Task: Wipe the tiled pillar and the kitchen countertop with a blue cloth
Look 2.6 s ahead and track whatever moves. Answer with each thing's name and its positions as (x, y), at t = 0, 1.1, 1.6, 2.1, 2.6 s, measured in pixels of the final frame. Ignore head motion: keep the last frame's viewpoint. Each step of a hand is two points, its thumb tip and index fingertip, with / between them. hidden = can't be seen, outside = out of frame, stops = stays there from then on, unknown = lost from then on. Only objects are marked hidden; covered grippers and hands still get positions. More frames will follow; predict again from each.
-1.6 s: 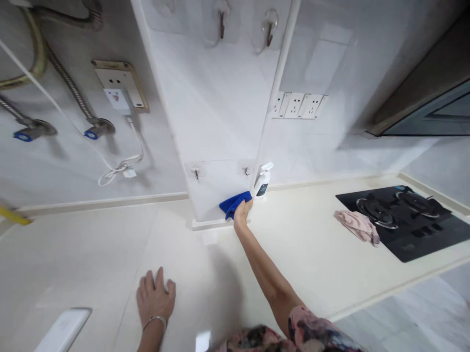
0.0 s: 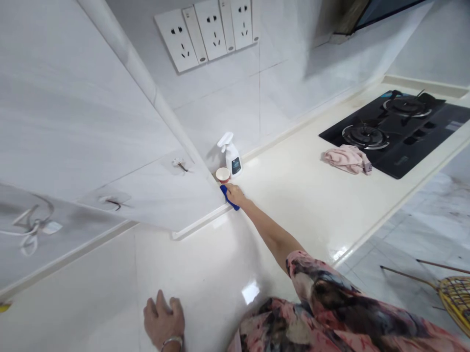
blue cloth: (230, 198) (230, 229) (238, 216) (208, 265) (220, 271)
left hand: (171, 298)/(159, 294) (172, 299)/(159, 292) (171, 300)/(161, 293) (171, 302)/(161, 295) (180, 299)/(176, 288)
right hand: (227, 191)/(221, 187) (235, 228)/(229, 219) (234, 218)/(236, 204) (207, 274)/(198, 259) (223, 264)/(220, 257)

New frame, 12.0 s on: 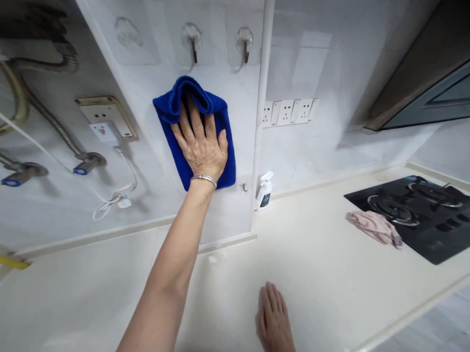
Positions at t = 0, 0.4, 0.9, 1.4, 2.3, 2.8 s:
blue cloth: (197, 132) (219, 185) (227, 224) (234, 224) (239, 229) (218, 235)
left hand: (228, 138)/(214, 110) (237, 182)/(230, 171) (237, 222)/(236, 224) (243, 224)/(246, 223) (247, 231)/(253, 229) (227, 238)/(231, 239)

